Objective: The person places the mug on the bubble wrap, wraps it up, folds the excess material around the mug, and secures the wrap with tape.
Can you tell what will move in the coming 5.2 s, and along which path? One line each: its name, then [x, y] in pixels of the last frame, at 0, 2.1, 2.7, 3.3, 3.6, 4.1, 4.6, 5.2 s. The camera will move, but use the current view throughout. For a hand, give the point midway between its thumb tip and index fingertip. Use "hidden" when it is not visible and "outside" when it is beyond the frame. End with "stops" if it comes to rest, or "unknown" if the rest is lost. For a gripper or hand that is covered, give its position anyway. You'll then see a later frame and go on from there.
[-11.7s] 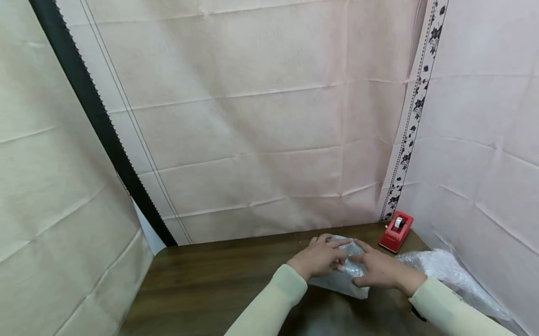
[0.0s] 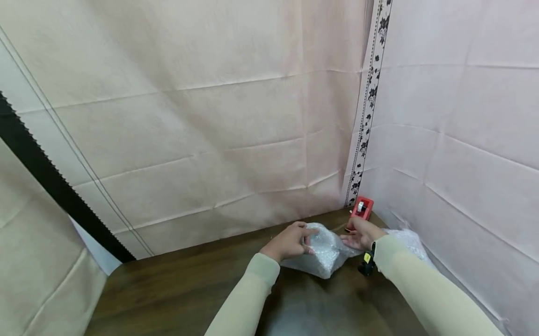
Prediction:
bubble-wrapped white mug: [320, 250] [319, 251] [307, 255] stops
left hand: [316, 243] [314, 243] [301, 247] [296, 253] [295, 251] [297, 257] [297, 256] [302, 259]

